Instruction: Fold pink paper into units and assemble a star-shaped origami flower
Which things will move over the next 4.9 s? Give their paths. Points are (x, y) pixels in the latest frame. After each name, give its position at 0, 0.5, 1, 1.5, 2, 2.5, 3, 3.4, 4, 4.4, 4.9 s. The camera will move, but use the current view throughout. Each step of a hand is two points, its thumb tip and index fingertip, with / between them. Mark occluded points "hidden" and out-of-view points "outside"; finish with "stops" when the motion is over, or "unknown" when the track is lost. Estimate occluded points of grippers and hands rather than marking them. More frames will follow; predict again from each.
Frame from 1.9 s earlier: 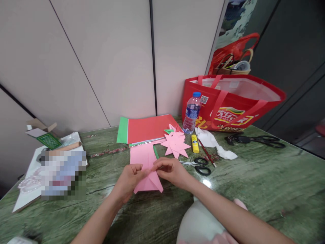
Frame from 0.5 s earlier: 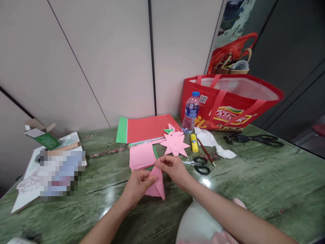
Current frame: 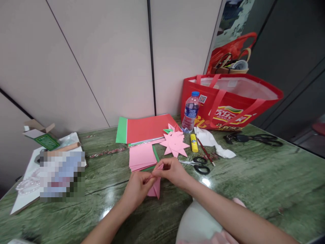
pink paper folded into an origami unit: (155, 182) (155, 182) (149, 178) (147, 176) (149, 170) (149, 170) (150, 166) (149, 166) (149, 167) (152, 165) (153, 161)
left hand: (158, 176)/(147, 187) (159, 177)/(147, 189) (151, 167)/(150, 177) (155, 169)/(156, 176) (156, 168)/(158, 176) (151, 165)/(159, 173) (157, 171)/(160, 170) (155, 170)/(157, 169) (158, 174)/(160, 170) (158, 176)/(163, 169) (149, 178)/(159, 168)
right hand: (152, 173)/(154, 173) (158, 157)/(153, 168) (156, 171)/(152, 168) (154, 175)/(154, 170) (154, 173)/(157, 168) (155, 168)/(156, 165) (156, 166)/(156, 164) (156, 166)/(155, 165) (154, 170)/(153, 166) (159, 163)/(157, 159) (158, 160)/(157, 161)

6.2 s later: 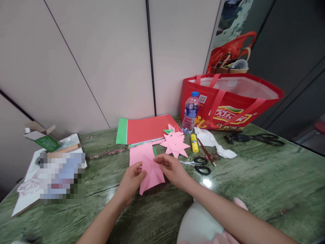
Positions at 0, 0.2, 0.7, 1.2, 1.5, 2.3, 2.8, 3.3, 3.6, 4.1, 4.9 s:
pink paper folded into an origami unit: (151, 174) (151, 176) (148, 173) (150, 172) (148, 173) (148, 172) (153, 173) (154, 173) (156, 178) (152, 182) (149, 177)
left hand: (152, 171)/(154, 166) (152, 173)/(153, 166) (151, 171)/(152, 165) (155, 179)/(154, 160) (150, 169)/(144, 151) (152, 167)/(154, 167) (152, 169)/(151, 164) (149, 168)/(149, 161) (150, 170)/(152, 167) (150, 172)/(155, 169) (149, 172)/(153, 166)
right hand: (161, 168)/(154, 162) (160, 166)/(153, 166) (158, 173)/(152, 167) (156, 168)/(156, 162) (157, 170)/(155, 166) (154, 167)/(153, 163) (155, 169)/(156, 170) (156, 172)/(155, 168) (155, 176)/(156, 171) (154, 178)/(155, 176) (155, 170)/(152, 177)

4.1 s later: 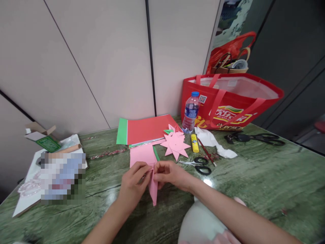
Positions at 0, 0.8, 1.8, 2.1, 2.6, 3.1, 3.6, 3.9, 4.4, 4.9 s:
pink paper folded into an origami unit: (153, 182) (149, 177) (148, 162) (146, 163) (146, 164) (146, 156) (144, 164) (145, 166) (148, 163) (155, 161)
left hand: (150, 172)/(155, 169) (150, 172)/(153, 166) (148, 165)/(142, 154) (148, 167)/(145, 160) (147, 166)/(143, 160) (147, 163)/(139, 148) (152, 170)/(144, 160) (154, 173)/(145, 163) (153, 169)/(148, 161) (155, 174)/(148, 165)
right hand: (154, 178)/(155, 176) (155, 170)/(153, 177) (157, 167)/(156, 170) (156, 169)/(160, 162) (153, 175)/(155, 174) (157, 164)/(157, 165) (154, 171)/(153, 172) (154, 172)/(152, 174) (155, 172)/(155, 170) (155, 166)/(159, 166)

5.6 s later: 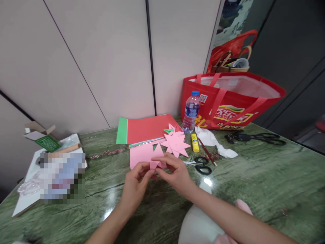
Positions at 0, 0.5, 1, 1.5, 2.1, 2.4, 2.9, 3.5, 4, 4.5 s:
pink paper folded into an origami unit: (157, 160) (157, 161) (157, 165) (161, 168) (161, 169) (162, 169) (162, 167) (156, 166) (155, 167) (154, 170)
left hand: (155, 170)/(155, 167) (153, 171)/(157, 172) (147, 171)/(153, 163) (148, 174)/(156, 167) (149, 175)/(158, 167) (150, 175)/(159, 168) (154, 176)/(161, 171) (148, 170)/(150, 166) (150, 169)/(152, 169) (153, 171)/(154, 168)
right hand: (157, 168)/(153, 162) (156, 170)/(158, 174) (159, 166)/(160, 164) (156, 173)/(155, 168) (157, 174)/(155, 172) (156, 174)/(155, 172) (157, 173)/(154, 168) (157, 169)/(156, 165) (154, 171)/(159, 169) (153, 173)/(156, 173)

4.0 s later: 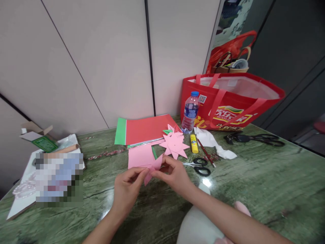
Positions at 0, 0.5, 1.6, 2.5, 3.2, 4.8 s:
pink paper folded into an origami unit: (153, 169) (152, 171) (153, 172) (146, 169) (154, 162) (170, 171)
left hand: (148, 171)/(150, 171) (151, 173)/(152, 169) (153, 172)/(148, 182) (148, 168)/(148, 177) (150, 168)/(157, 176) (151, 175)/(158, 182)
right hand: (152, 173)/(157, 171) (151, 175)/(154, 175) (151, 174)/(156, 167) (152, 173)/(153, 170) (165, 152)/(163, 156) (184, 148)/(183, 140)

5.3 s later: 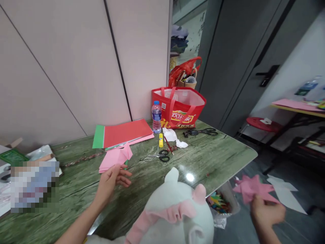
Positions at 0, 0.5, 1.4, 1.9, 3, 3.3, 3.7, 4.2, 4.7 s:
pink square paper sheet: (111, 159) (111, 159) (111, 159) (112, 160) (104, 169) (105, 168) (112, 161) stops
left hand: (123, 164)/(126, 167) (123, 165)/(125, 172) (113, 169)/(113, 158) (114, 168)/(117, 166) (94, 158)/(99, 156) (97, 159)/(110, 160) (98, 161)/(111, 156) (114, 170)/(110, 156) (118, 172)/(111, 160)

